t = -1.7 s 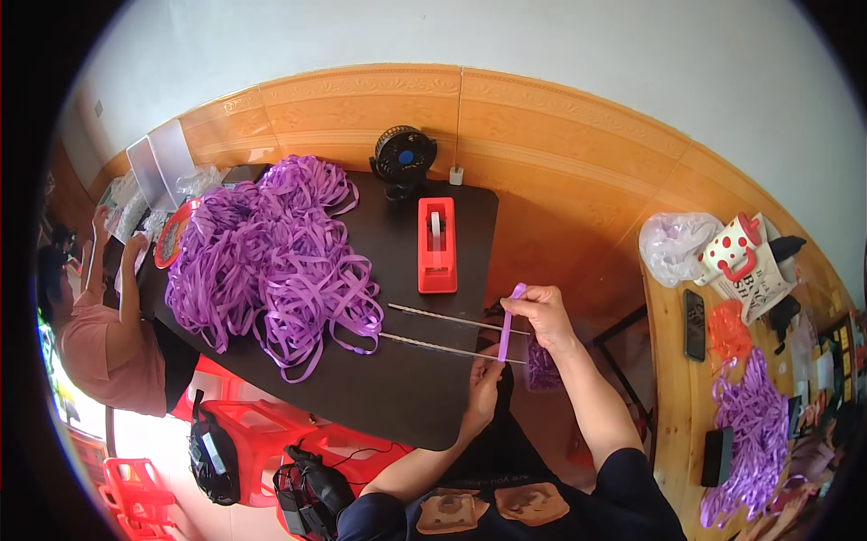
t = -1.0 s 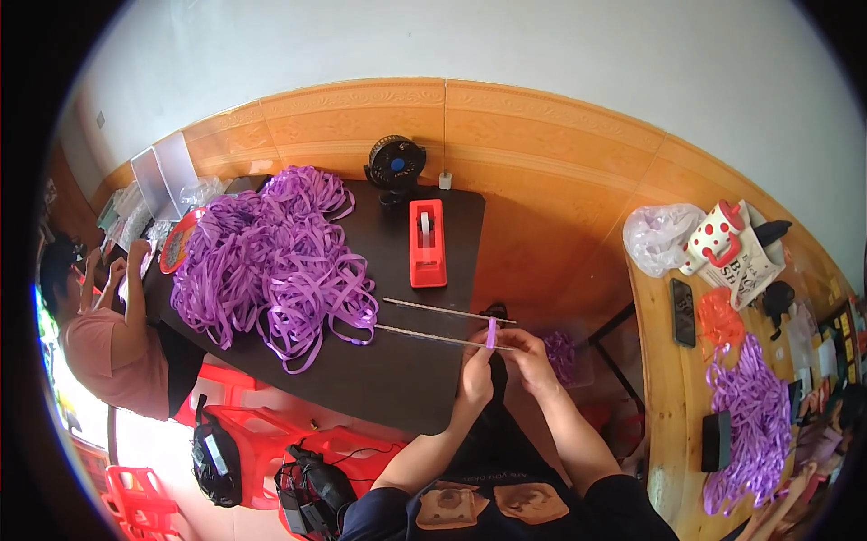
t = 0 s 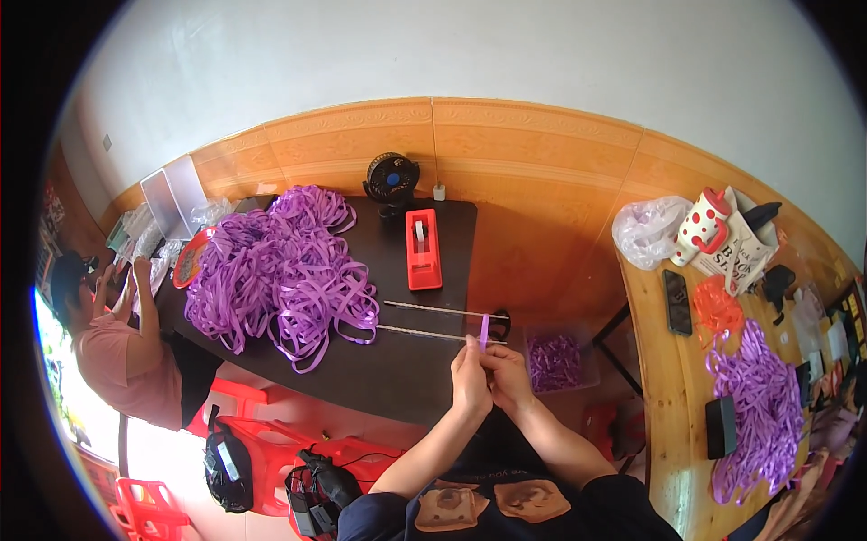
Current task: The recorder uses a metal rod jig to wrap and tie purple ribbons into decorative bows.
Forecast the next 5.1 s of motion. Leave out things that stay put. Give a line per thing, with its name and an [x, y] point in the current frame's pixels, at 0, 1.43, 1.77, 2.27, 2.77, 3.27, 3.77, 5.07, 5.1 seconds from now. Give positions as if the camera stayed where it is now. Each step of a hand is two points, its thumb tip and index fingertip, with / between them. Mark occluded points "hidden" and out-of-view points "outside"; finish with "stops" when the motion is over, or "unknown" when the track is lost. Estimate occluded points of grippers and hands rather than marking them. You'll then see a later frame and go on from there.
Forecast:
right hand: [481, 352]/[479, 356] [428, 259]/[429, 266] [443, 284]/[447, 288] [498, 316]/[502, 326] [495, 329]/[499, 336] [487, 327]/[499, 336] [484, 328]/[502, 329] [501, 327]/[501, 328] [501, 327]/[501, 328]

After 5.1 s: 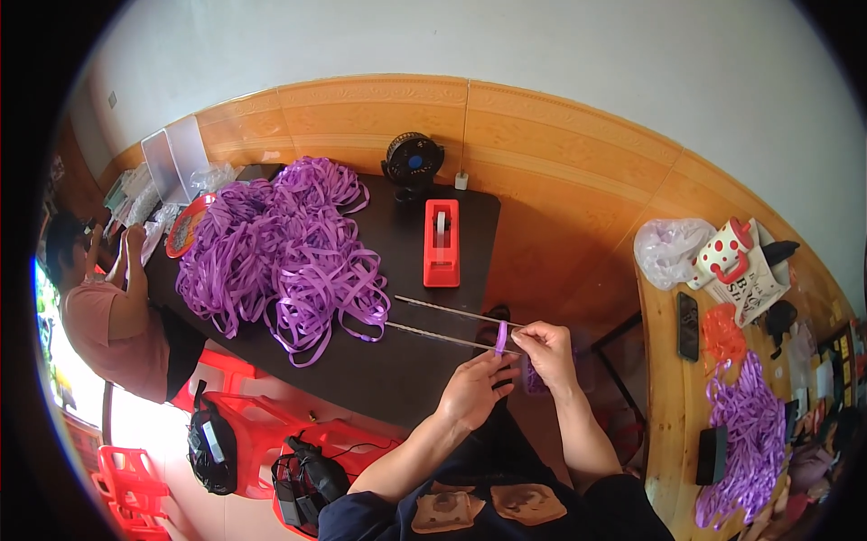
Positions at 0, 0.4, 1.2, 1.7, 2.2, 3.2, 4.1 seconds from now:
right hand: [516, 335]/[515, 336] [516, 336]/[511, 335] [495, 340]/[491, 339] [517, 333]/[511, 306] [506, 334]/[511, 301] [528, 322]/[532, 306] [506, 337]/[507, 335]

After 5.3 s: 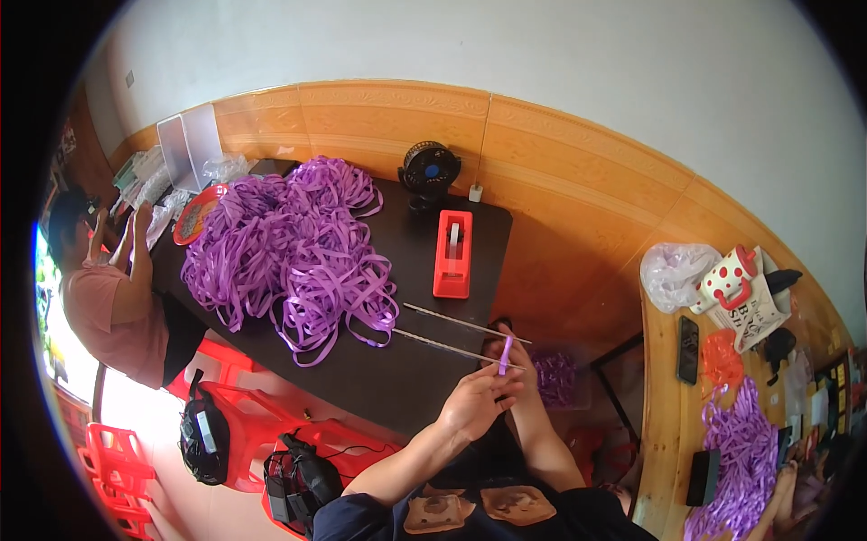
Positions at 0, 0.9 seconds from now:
purple ribbon: [505, 356] [525, 366]
right hand: [507, 348]/[501, 329] [534, 343]/[528, 321]

